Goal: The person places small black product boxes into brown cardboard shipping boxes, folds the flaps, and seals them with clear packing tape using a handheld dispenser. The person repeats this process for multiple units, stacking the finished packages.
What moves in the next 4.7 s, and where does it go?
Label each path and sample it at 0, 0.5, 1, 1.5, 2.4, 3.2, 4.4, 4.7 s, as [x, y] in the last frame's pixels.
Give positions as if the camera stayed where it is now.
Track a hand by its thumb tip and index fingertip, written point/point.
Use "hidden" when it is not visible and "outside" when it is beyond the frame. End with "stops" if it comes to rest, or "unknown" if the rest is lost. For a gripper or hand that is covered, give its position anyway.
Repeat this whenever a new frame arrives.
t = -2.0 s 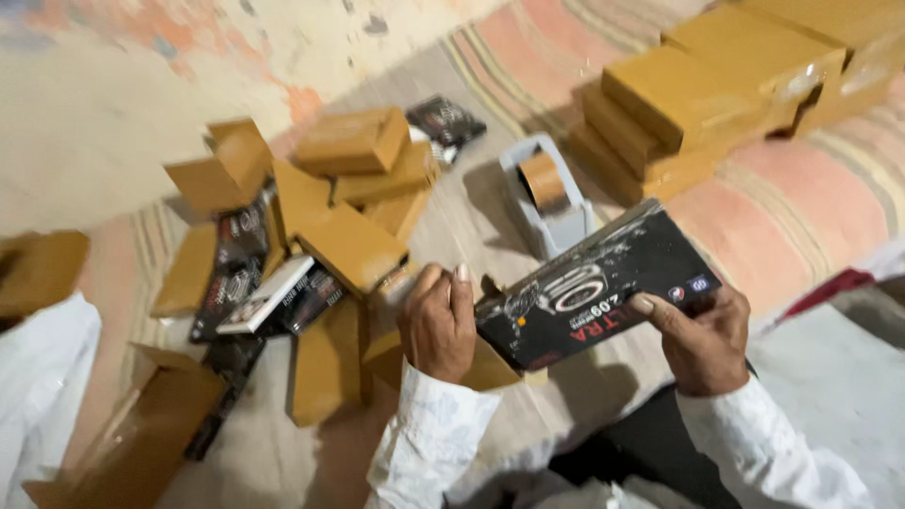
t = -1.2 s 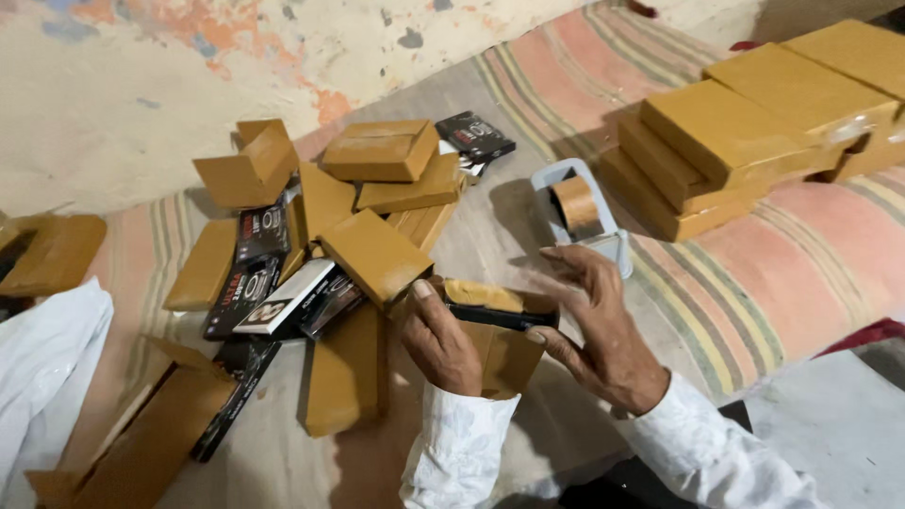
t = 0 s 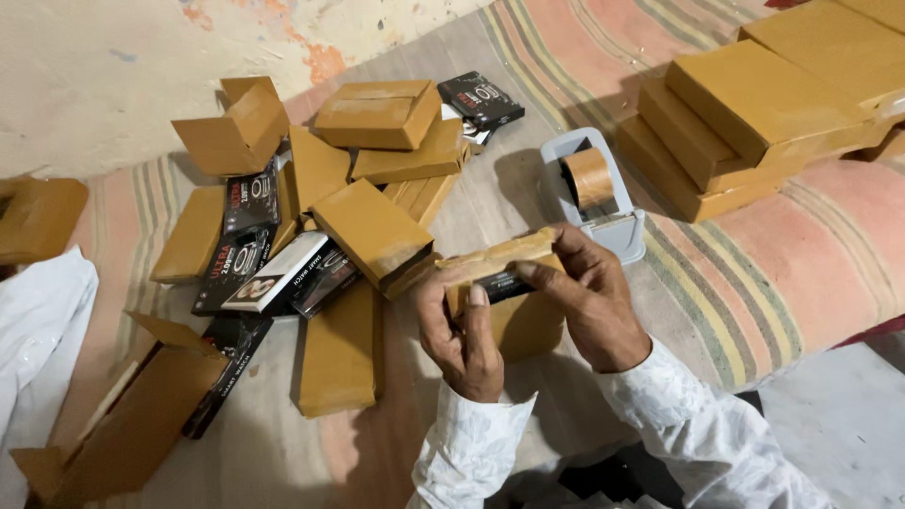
black smartwatch product box: [502, 287] [501, 288] [498, 290] [494, 291] hidden [483, 287] hidden hidden
brown cardboard shipping box: [509, 308] [510, 316] [504, 315] [501, 318] [487, 317] [487, 310] stops
left hand: [473, 290]/[461, 266] [477, 294]/[475, 266] [454, 278]/[467, 269] [453, 272]/[465, 268] [436, 291]/[433, 297] [440, 279]/[427, 290] [470, 278]/[465, 262] [486, 273]/[472, 263]
right hand: [533, 267]/[527, 245] [542, 261]/[515, 246] [543, 267]/[534, 272] [538, 266]/[537, 273] [528, 262]/[527, 271] [531, 263]/[535, 275] [522, 265]/[524, 253] [517, 272]/[518, 259]

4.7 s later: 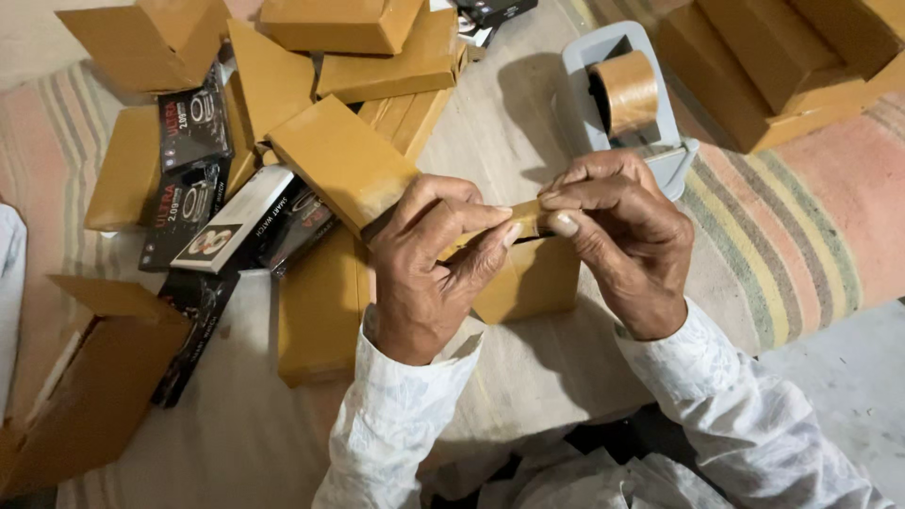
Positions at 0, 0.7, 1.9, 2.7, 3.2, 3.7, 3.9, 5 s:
brown cardboard shipping box: [520, 269] [520, 263] [480, 260] [480, 269] [470, 274] [457, 272] [457, 273] [484, 240]
strip of clear tape: hidden hidden [632, 138] [642, 206] [637, 259] [526, 257] [528, 261] hidden
left hand: [515, 223]/[497, 212] [520, 270]/[500, 226] [590, 211]/[550, 184] [610, 201]/[548, 196] [569, 262]/[543, 217] [562, 300]/[472, 228] [562, 310]/[475, 224] [470, 221]/[438, 194]
right hand: [554, 219]/[557, 202] [570, 232]/[552, 204] [636, 126]/[657, 146] [657, 188]/[656, 211] [654, 250]/[658, 261] [545, 266]/[533, 203] [528, 273]/[547, 212] [496, 224]/[500, 172]

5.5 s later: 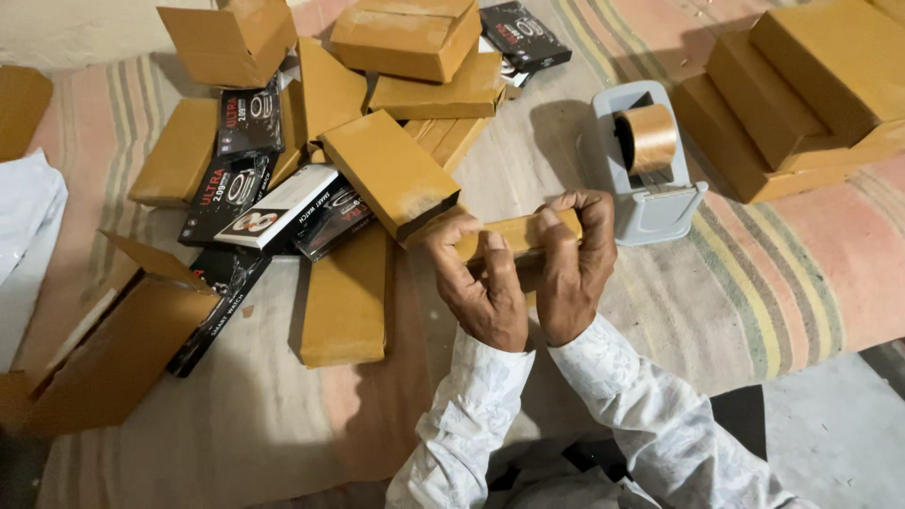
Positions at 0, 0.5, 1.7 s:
brown cardboard shipping box: [519, 252] [513, 269] [517, 279]
left hand: [491, 238]/[479, 223] [533, 241]/[506, 211] [508, 247]/[490, 215]
right hand: [557, 222]/[556, 215] [545, 226]/[532, 215] [502, 240]/[509, 209]

